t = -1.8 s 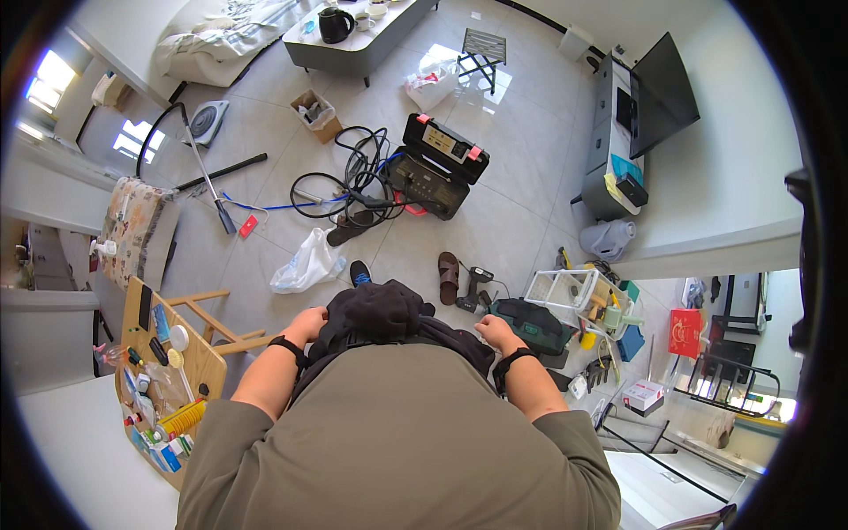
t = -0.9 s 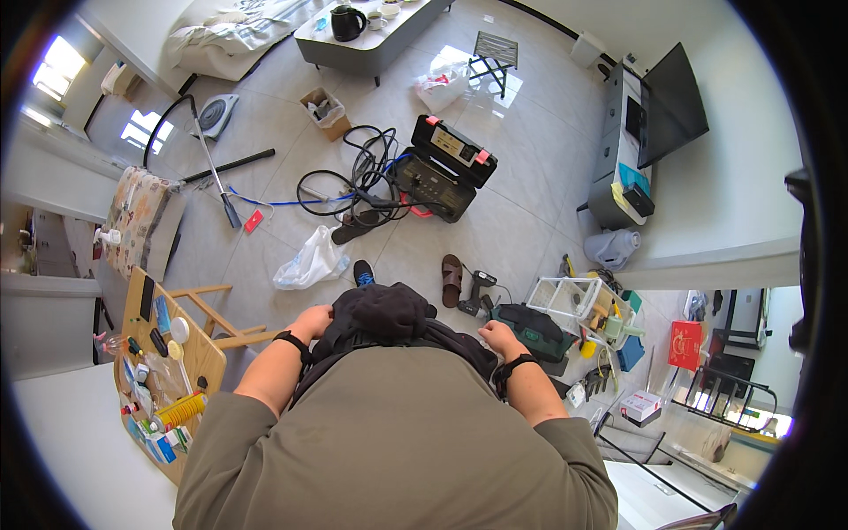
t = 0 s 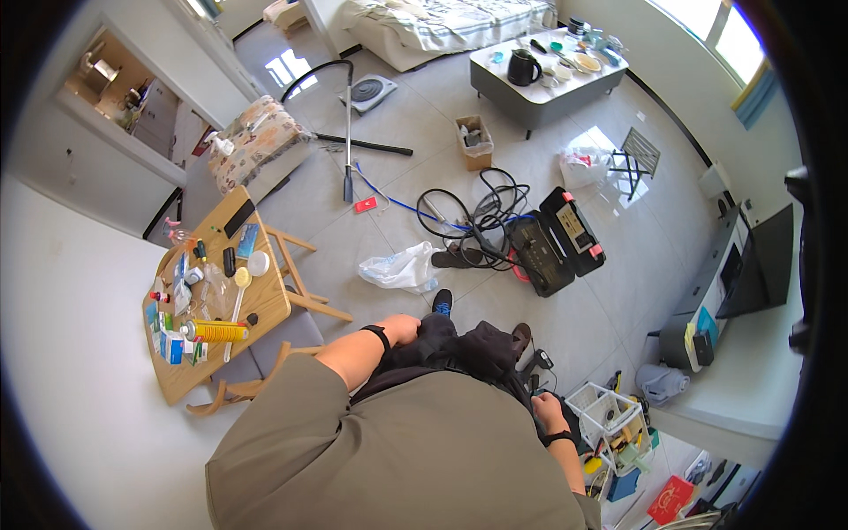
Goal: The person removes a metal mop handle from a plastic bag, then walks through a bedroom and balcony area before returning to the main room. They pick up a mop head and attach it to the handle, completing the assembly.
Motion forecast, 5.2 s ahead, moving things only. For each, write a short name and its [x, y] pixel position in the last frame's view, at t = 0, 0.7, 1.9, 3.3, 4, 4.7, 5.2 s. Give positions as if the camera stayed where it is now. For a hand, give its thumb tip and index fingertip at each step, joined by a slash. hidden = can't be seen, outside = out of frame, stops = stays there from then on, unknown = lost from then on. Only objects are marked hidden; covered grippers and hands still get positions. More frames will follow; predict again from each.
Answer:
curved metal nozzle tube with brass tip and white tag: hidden hidden [330, 148] [330, 148] [333, 152] [302, 38] [263, 13]
left hand: [414, 337]/[415, 332] [413, 338]/[414, 332] [329, 258]/[329, 260] [297, 197]/[294, 199] [294, 195]/[290, 197] [294, 43]/[300, 48] [266, 16]/[270, 19]
right hand: [532, 399]/[535, 403] [532, 393]/[534, 396] [449, 200]/[458, 201] [345, 152]/[347, 152] [339, 158]/[344, 160] [313, 43]/[317, 45] [265, 21]/[272, 26]

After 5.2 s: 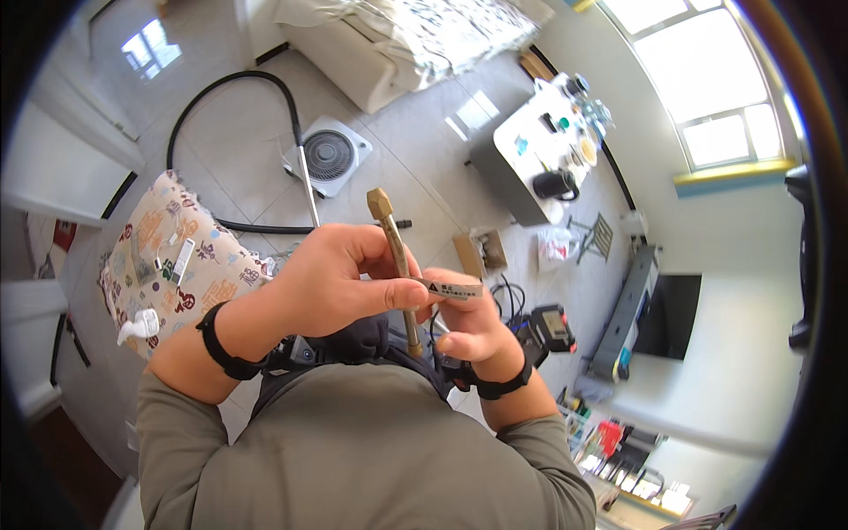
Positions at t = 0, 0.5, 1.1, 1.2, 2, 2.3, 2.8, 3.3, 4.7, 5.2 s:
curved metal nozzle tube with brass tip and white tag: [401, 269] [498, 379] [591, 430] [594, 435] [610, 483] [622, 465] [645, 443] [622, 478] [638, 462] [644, 454]
left hand: [420, 290]/[413, 281] [490, 398]/[479, 381] [580, 442]/[574, 433] [584, 447]/[581, 439] [607, 487]/[613, 489] [617, 468]/[622, 470] [646, 441]/[640, 444] [621, 479]/[620, 477] [628, 447]/[633, 444] [631, 444]/[634, 439]
right hand: [445, 343]/[424, 314] [530, 396]/[518, 393] [587, 442]/[575, 436] [587, 445]/[577, 439] [594, 497]/[592, 494] [606, 482]/[603, 479] [625, 460]/[620, 459] [604, 484]/[602, 480] [634, 471]/[639, 471] [644, 462]/[650, 460]

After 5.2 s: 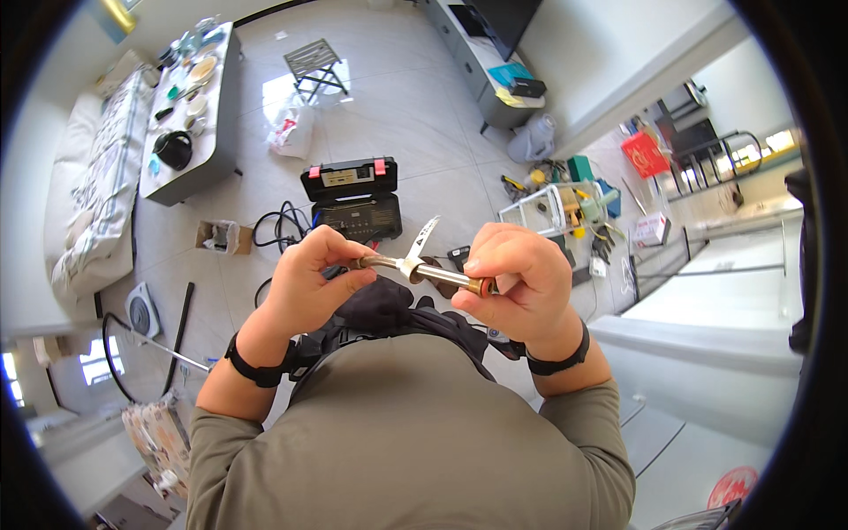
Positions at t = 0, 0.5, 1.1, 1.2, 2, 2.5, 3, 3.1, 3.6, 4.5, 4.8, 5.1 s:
curved metal nozzle tube with brass tip and white tag: [421, 269] [469, 278] [399, 274] [409, 258] [369, 215] [363, 210] [356, 206] stops
left hand: [368, 275]/[355, 259] [402, 293]/[388, 283] [339, 305]/[326, 298] [319, 322]/[314, 326] [339, 350]/[340, 356] [340, 357]/[343, 360] [336, 370]/[337, 371] [340, 382]/[342, 381] [351, 412]/[351, 407] [374, 455]/[377, 446] [383, 447]/[387, 440] [382, 446]/[387, 439]
right hand: [451, 302]/[471, 272] [532, 283]/[524, 266] [427, 263]/[430, 269] [431, 259]/[435, 263] [390, 222]/[393, 221] [378, 216]/[381, 213] [418, 241]/[422, 239] [435, 247]/[438, 245] [427, 265]/[415, 266] [456, 320]/[451, 322] [474, 330]/[469, 331] [485, 324]/[480, 326]

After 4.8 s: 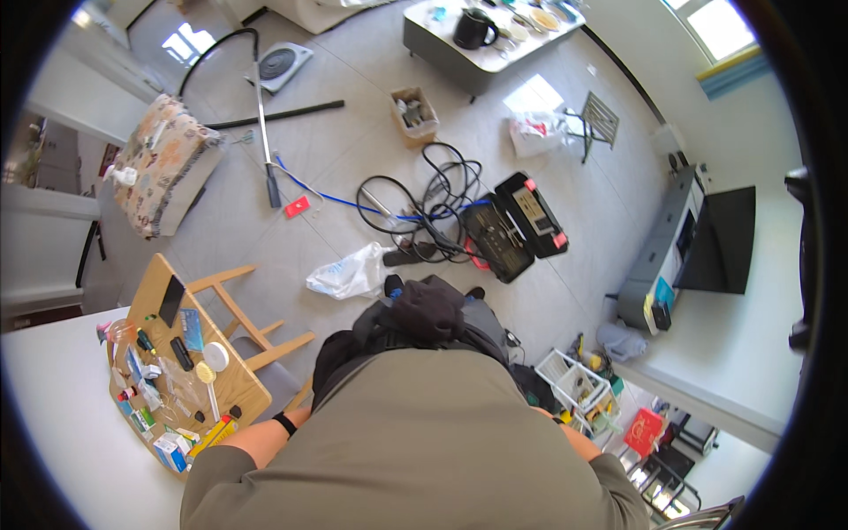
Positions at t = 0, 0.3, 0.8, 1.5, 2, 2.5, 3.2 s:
left hand: [352, 402]/[357, 398] [357, 402]/[361, 399] [377, 409]/[376, 407] [379, 412]/[379, 412] [377, 383]/[378, 385] [385, 326]/[377, 334] [402, 384]/[411, 383]
right hand: [520, 413]/[513, 408] [529, 417]/[522, 413] [555, 426]/[548, 423] [565, 425]/[558, 423] [540, 393]/[533, 394] [520, 351]/[524, 358] [504, 411]/[501, 416]

